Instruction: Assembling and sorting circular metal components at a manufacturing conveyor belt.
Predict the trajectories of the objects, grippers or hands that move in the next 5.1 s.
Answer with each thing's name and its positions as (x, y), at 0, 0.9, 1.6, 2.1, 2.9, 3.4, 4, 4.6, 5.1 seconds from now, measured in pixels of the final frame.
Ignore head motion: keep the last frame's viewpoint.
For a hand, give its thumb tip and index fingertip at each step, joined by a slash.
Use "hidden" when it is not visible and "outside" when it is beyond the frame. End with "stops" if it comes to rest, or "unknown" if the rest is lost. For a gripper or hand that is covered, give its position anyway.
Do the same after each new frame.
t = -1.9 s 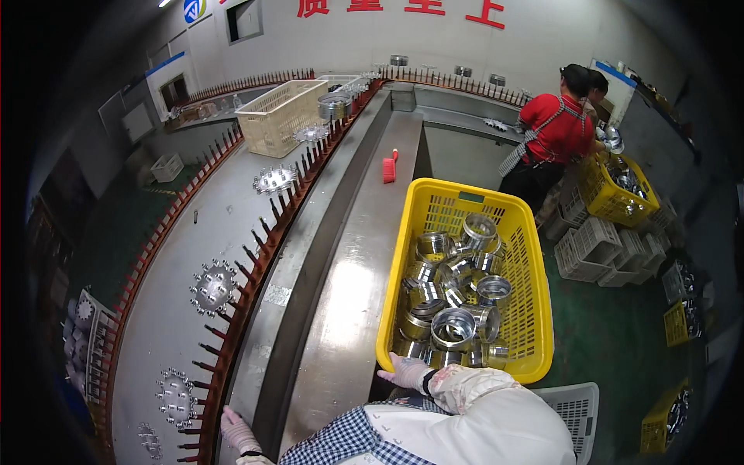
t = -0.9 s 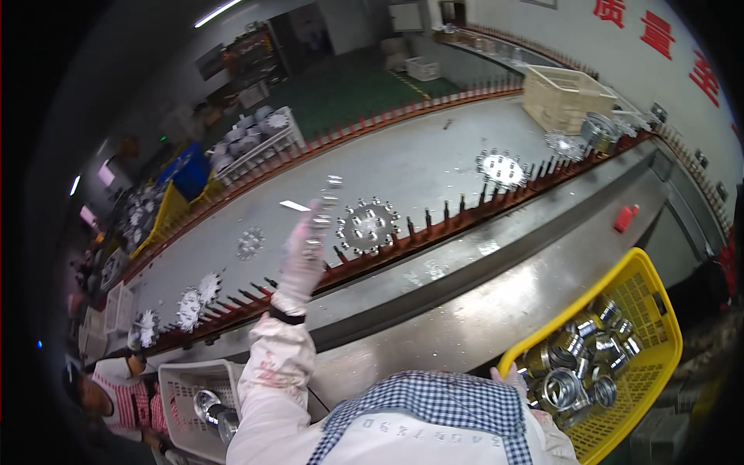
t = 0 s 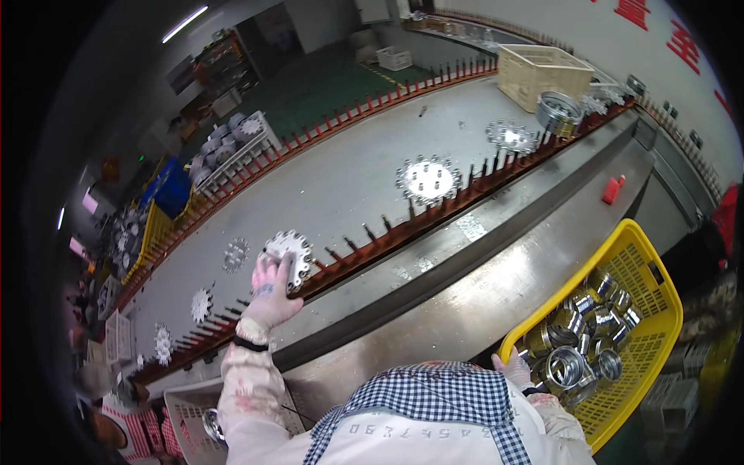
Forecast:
shiny metal ring: (560, 114) (560, 114) (560, 114) (560, 114) (447, 160) (405, 181) (362, 203) (283, 246) (248, 263)
toothed metal disc: (287, 258) (272, 354) (272, 354) (272, 354) hidden hidden hidden hidden hidden
toothed metal disc: (428, 180) (381, 202) (419, 176) (392, 195) (161, 360) stops
left hand: (299, 304)/(286, 254) (353, 205)/(362, 203) (393, 200)/(408, 172) (383, 232)/(389, 187) (477, 172)/(452, 161) (423, 191)/(403, 186) (336, 201)/(325, 178) (260, 258)/(252, 252) (223, 272)/(218, 266)
right hand: (494, 358)/(513, 348) (514, 338)/(529, 333) (503, 353)/(520, 348) (503, 348)/(521, 342) (518, 338)/(532, 334) (516, 296)/(537, 281) (373, 192)/(376, 189) (291, 244)/(289, 234) (259, 260)/(256, 257)

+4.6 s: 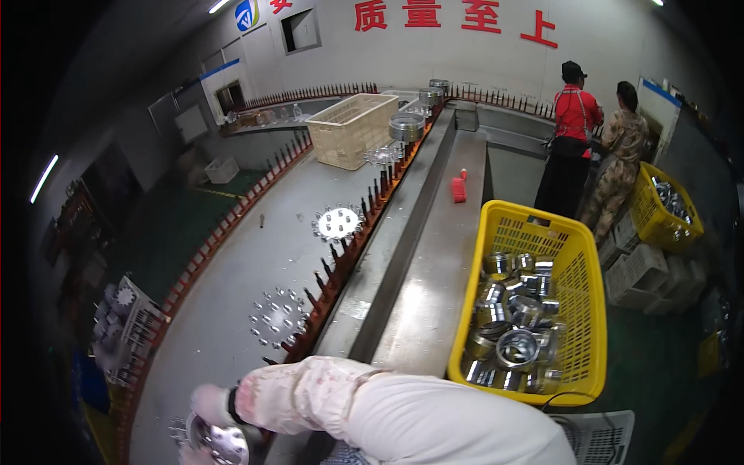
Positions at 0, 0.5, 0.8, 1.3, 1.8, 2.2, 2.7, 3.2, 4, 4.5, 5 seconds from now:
shiny metal ring: (219, 439) (202, 464) outside (305, 448) (421, 395) (486, 350) (534, 307) stops
shiny metal ring: (407, 128) (407, 128) (407, 128) (407, 128) (407, 128) (407, 128) (407, 128) (407, 128) (407, 128) (272, 306) (278, 328)
toothed metal disc: (279, 317) (279, 317) (279, 317) (279, 317) outside hidden hidden hidden hidden hidden hidden
toothed metal disc: (337, 223) (337, 223) (337, 223) (337, 223) (337, 223) (337, 223) (245, 421) (260, 348) (350, 366) (442, 424) (442, 424)
toothed metal disc: hidden hidden hidden hidden hidden hidden (347, 264) (347, 264) (347, 264) (311, 300) (351, 318)
left hand: (208, 453)/(198, 450) outside outside outside outside outside (234, 446)/(241, 430) (259, 382)/(250, 365) (281, 382)/(257, 355) (323, 321)/(294, 327) (290, 339)/(281, 366)
right hand: (223, 429)/(216, 421) (209, 455)/(204, 453) outside (322, 436)/(310, 422) (552, 343)/(549, 331) (512, 336)/(519, 320) (462, 376)/(467, 353) (457, 373)/(460, 351) (456, 357)/(456, 341) (454, 354)/(455, 337) (446, 353)/(450, 331)

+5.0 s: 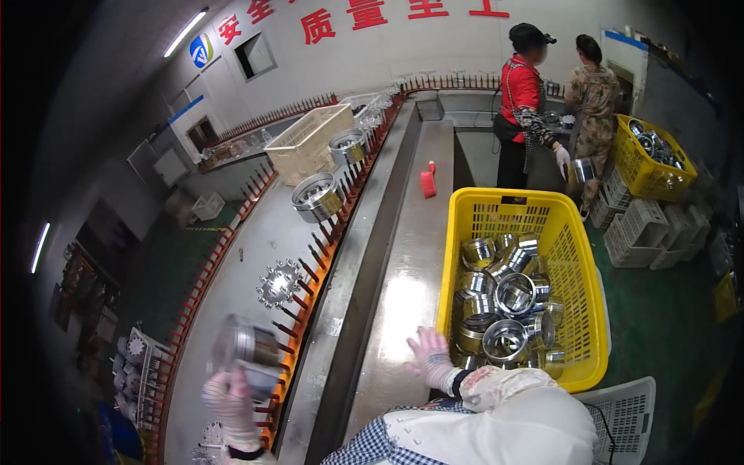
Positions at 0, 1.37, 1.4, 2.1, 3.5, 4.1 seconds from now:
shiny metal ring: (246, 355) (359, 398) (362, 394) (356, 464) (355, 449) (358, 462)
shiny metal ring: (348, 146) (348, 146) (348, 146) (348, 146) (295, 242) (293, 306)
toothed metal disc: (246, 352) hidden hidden (359, 461) hidden hidden
left hand: (236, 365)/(238, 387) (374, 399)/(371, 395) (377, 398)/(374, 393) (349, 462)/outside (363, 425)/(350, 439) (354, 433)/(345, 446)
right hand: (414, 361)/(416, 339) (385, 401)/(382, 393) (388, 399)/(385, 391) (318, 343)/(303, 317) (274, 271)/(253, 260) (277, 311)/(267, 319)

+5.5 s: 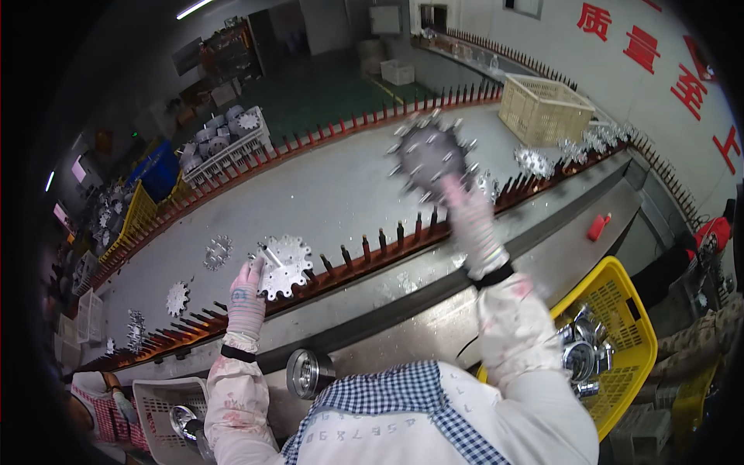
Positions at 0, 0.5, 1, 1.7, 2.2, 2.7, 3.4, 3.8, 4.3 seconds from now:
shiny metal ring: (309, 373) (309, 373) (309, 373) (288, 371) (296, 366) (385, 378) (367, 359) (372, 359) (336, 351)
toothed metal disc: (305, 373) (305, 373) hidden hidden (300, 366) hidden hidden (415, 347) (421, 335)
toothed metal disc: (282, 265) (241, 272) (151, 342) (151, 342) (151, 342) (151, 342) (151, 342) (151, 342) hidden
toothed metal disc: (432, 157) (451, 182) (119, 345) stops
toothed metal disc: (534, 162) (534, 162) (508, 161) (473, 161) (192, 319) stops
left hand: (258, 294)/(261, 259) (227, 305)/(223, 275) (268, 316)/(263, 291) (283, 369)/(281, 369) (272, 369)/(284, 368) (395, 403)/(375, 384) (358, 377)/(359, 377) (360, 350)/(362, 365) (301, 341)/(322, 351)
right hand: (444, 180)/(450, 165) (443, 212)/(449, 187) (500, 170)/(491, 171) (496, 189)/(506, 169) (322, 370)/(326, 356) (396, 383)/(395, 379) (384, 382)/(382, 373) (420, 351)/(424, 343) (425, 345)/(433, 342)

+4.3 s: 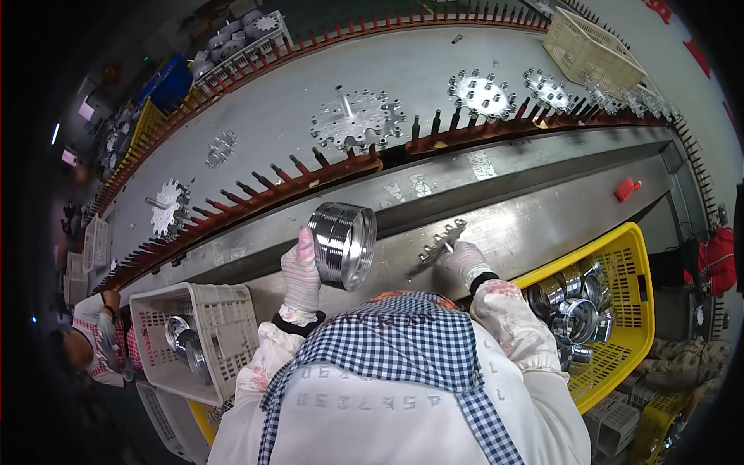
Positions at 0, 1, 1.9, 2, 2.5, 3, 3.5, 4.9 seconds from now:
shiny metal ring: (343, 244) (347, 276) (586, 281) (601, 313) hidden hidden hidden hidden
toothed metal disc: (442, 241) (392, 108) (241, 152) stops
toothed metal disc: (546, 90) (546, 90) (546, 90) (546, 90) (351, 101) (399, 28) (211, 90) (211, 90)
toothed metal disc: hidden hidden hidden hidden (569, 80) (569, 80) (514, 70) (500, 68)
left hand: (302, 227)/(326, 242) (321, 262)/(339, 274) (354, 228)/(348, 235) (342, 217)/(334, 223) (355, 195)/(347, 201) (350, 194)/(342, 202) (354, 184)/(345, 195) (354, 184)/(344, 193)
right hand: (444, 253)/(453, 251) (404, 100)/(412, 87) (580, 307)/(578, 303) (579, 316)/(568, 310) (390, 111)/(380, 112) (434, 111)/(437, 87) (525, 100)/(511, 107) (505, 110)/(498, 70)

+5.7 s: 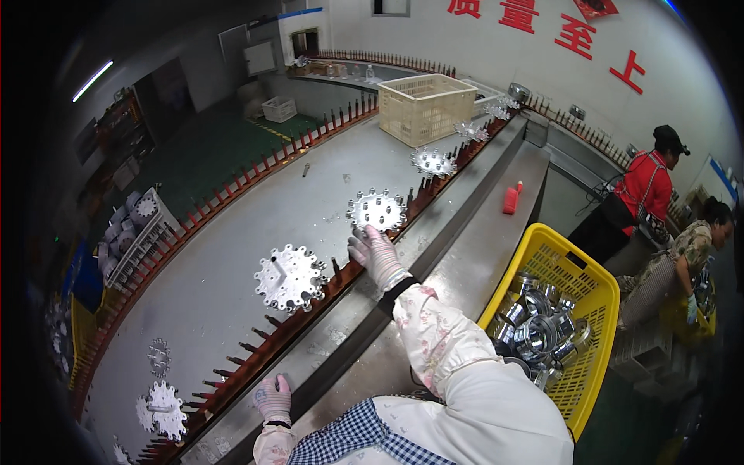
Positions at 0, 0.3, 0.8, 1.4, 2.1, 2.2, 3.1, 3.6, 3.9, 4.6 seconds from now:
toothed metal disc: (377, 213) (358, 231) (302, 256) (315, 237) (304, 284) (304, 291) (219, 366) stops
toothed metal disc: (472, 133) (472, 133) (472, 133) (472, 133) (472, 133) (472, 133) (354, 233) (350, 214) (410, 190) (361, 212)
right hand: (367, 227)/(363, 227) (342, 244)/(340, 241) (338, 261)/(333, 258) (385, 239)/(361, 215) (350, 277)/(334, 259) (345, 282)/(330, 262) (383, 243)/(377, 239) (384, 225)/(380, 216) (419, 205)/(426, 187) (371, 226)/(367, 217)

